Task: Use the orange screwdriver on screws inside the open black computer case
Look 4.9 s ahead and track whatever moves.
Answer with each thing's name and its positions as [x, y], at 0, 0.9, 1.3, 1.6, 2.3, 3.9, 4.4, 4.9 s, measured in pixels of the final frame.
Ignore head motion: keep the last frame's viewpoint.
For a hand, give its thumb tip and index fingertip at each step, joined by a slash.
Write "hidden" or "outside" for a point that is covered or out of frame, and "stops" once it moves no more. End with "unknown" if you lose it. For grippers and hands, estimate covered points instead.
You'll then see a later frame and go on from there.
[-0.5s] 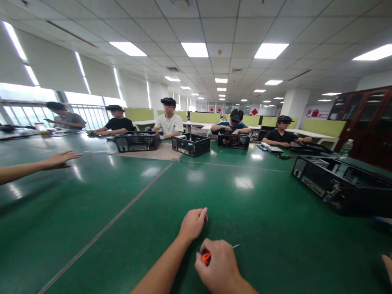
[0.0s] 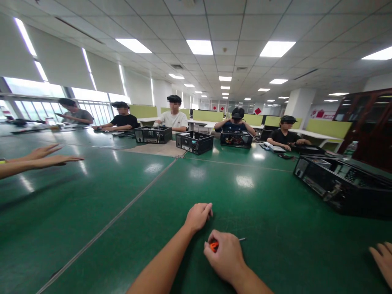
orange and black screwdriver: [214, 245] [216, 246] [215, 246] [215, 248] [215, 248] [256, 188] [224, 216] [218, 229]
open black computer case with silver power supply and red and yellow slots: [236, 140] [236, 140] [236, 140] [236, 140] [236, 140] hidden hidden [215, 236]
left hand: [212, 203]/[212, 218] [205, 197]/[206, 212] [205, 198]/[205, 213] stops
right hand: [208, 245]/[210, 248] [208, 245]/[210, 246] [206, 246]/[210, 247] [205, 252]/[210, 248] [213, 255]/[208, 249] [259, 193]/[255, 177] [225, 218]/[215, 210] [220, 232]/[212, 226]

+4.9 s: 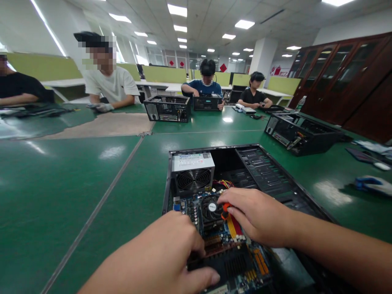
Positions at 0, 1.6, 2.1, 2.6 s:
orange and black screwdriver: [225, 208] hidden hidden [218, 215]
open black computer case with silver power supply and red and yellow slots: [230, 220] hidden outside outside
left hand: [218, 280]/[204, 290] outside/[256, 253] unknown

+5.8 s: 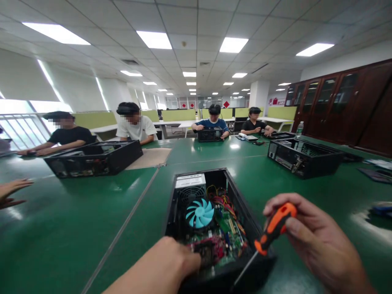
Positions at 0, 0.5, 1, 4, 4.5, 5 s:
orange and black screwdriver: [273, 229] [223, 261] [222, 265] [219, 244] [229, 252] [260, 275]
open black computer case with turquoise fan: [211, 229] hidden hidden [103, 202] stops
open black computer case with dark fan and yellow labels: [210, 134] [210, 134] [210, 134] [220, 155] [220, 158] [222, 198]
right hand: [278, 218]/[266, 206] [232, 267]/[219, 263] [228, 270]/[216, 269] [183, 264]/[179, 247] unknown

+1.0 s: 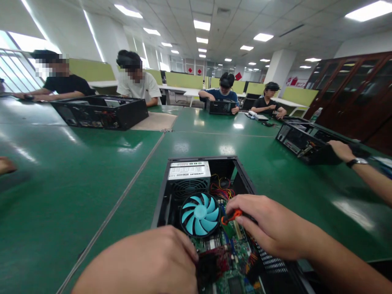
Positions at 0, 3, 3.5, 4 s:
orange and black screwdriver: [232, 216] [218, 204] [233, 209] [280, 225]
open black computer case with dark fan and yellow labels: [220, 107] [229, 127] [228, 131] [232, 164]
right hand: [238, 220]/[226, 218] [186, 214]/[183, 201] unknown

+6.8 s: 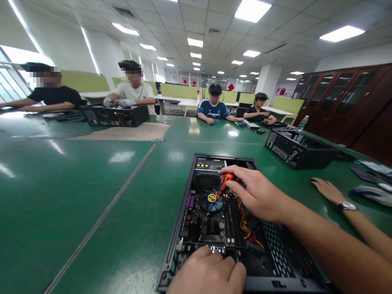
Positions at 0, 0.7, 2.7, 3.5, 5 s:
orange and black screwdriver: [225, 182] [215, 192] [188, 232] [293, 206] [259, 191]
open black computer case with dark fan and yellow labels: hidden [228, 222] outside stops
right hand: [227, 181]/[217, 172] [219, 191]/[208, 184] [181, 252]/[182, 231] [285, 185]/[282, 189] [252, 191]/[250, 190]

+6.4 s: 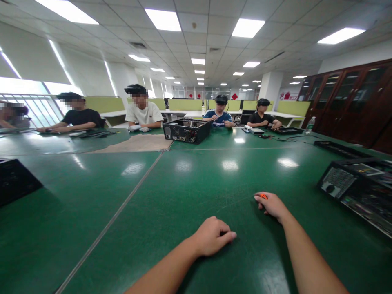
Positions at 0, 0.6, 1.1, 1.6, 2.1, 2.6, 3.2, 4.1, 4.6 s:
orange and black screwdriver: [263, 197] [235, 201] [231, 211] [235, 207] [235, 211] [235, 209] [234, 211] stops
left hand: [236, 236]/[230, 246] [231, 224]/[221, 237] [218, 208]/[213, 223] [218, 212]/[213, 228] [221, 214]/[215, 229] [222, 216]/[215, 230] [225, 220]/[216, 229] [225, 222]/[216, 230] [224, 216]/[216, 227]
right hand: [255, 197]/[254, 196] [234, 203]/[232, 197] [230, 213]/[227, 197] [232, 210]/[227, 196] [232, 213]/[224, 206] [231, 214]/[224, 207] [230, 216]/[224, 209] [230, 217]/[224, 206] [230, 220]/[224, 207]

